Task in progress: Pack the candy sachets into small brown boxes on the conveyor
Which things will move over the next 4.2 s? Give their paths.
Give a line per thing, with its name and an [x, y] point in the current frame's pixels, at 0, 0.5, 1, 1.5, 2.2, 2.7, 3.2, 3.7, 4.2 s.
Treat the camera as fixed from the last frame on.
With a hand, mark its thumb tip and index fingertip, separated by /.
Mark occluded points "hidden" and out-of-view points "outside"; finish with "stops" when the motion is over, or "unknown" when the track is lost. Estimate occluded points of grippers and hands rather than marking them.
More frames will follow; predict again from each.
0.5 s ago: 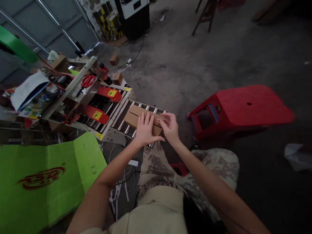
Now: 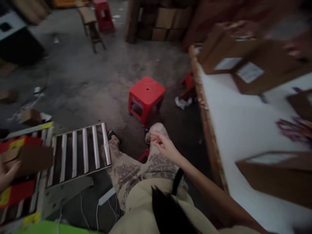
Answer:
small brown box of candy sachets: [279, 177] outside outside [149, 141] [73, 157] [80, 153] [81, 156] stops
right hand: [156, 143]/[152, 136] outside outside [182, 171]/[171, 177] [85, 161]/[67, 161] [80, 167]/[79, 166] [77, 147]/[70, 142] [79, 146]/[73, 141] [89, 166]/[77, 159]

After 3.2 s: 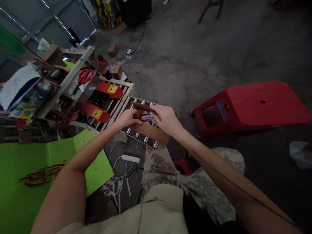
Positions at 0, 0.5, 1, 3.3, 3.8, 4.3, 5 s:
small brown box of candy sachets: hidden hidden hidden hidden outside [140, 118] [140, 116]
left hand: [142, 123]/[139, 119] [140, 121]/[140, 108] [140, 121]/[143, 118] outside unknown
right hand: [153, 114]/[149, 106] [153, 114]/[150, 106] [149, 134]/[145, 123] unknown

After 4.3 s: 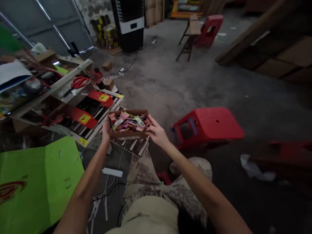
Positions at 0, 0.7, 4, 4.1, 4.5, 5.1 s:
left hand: [107, 121]/[107, 122] [122, 131]/[121, 127] [114, 125]/[114, 122] [108, 122]/[108, 121] [119, 130]/[118, 128] [124, 125]/[117, 117]
right hand: [147, 131]/[147, 133] [135, 129]/[134, 125] [146, 123]/[146, 126] [146, 121]/[146, 121] [131, 134]/[136, 130] [133, 109]/[132, 101]

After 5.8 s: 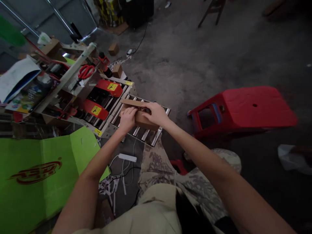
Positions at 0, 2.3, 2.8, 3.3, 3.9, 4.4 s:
small brown box of candy sachets: hidden hidden [199, 119] [136, 117] [143, 117] [143, 121]
left hand: [135, 114]/[138, 110] outside unknown

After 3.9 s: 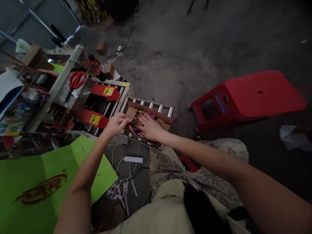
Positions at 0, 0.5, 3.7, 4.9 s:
left hand: [128, 119]/[132, 121] [131, 111]/[129, 112] [123, 129]/[123, 131] [142, 127]/[143, 122]
right hand: [139, 132]/[133, 124] [148, 116]/[141, 112] [162, 134]/[159, 117] [150, 124]/[148, 118]

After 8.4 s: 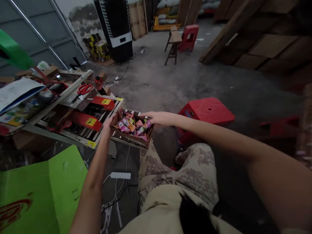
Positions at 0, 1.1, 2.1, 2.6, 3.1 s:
small brown box of candy sachets: [133, 127] [137, 127] [137, 125] [124, 120] hidden
right hand: [153, 125]/[148, 126] [136, 122]/[132, 117] [144, 133]/[141, 127] [157, 133]/[154, 129] [158, 159]/[158, 157]

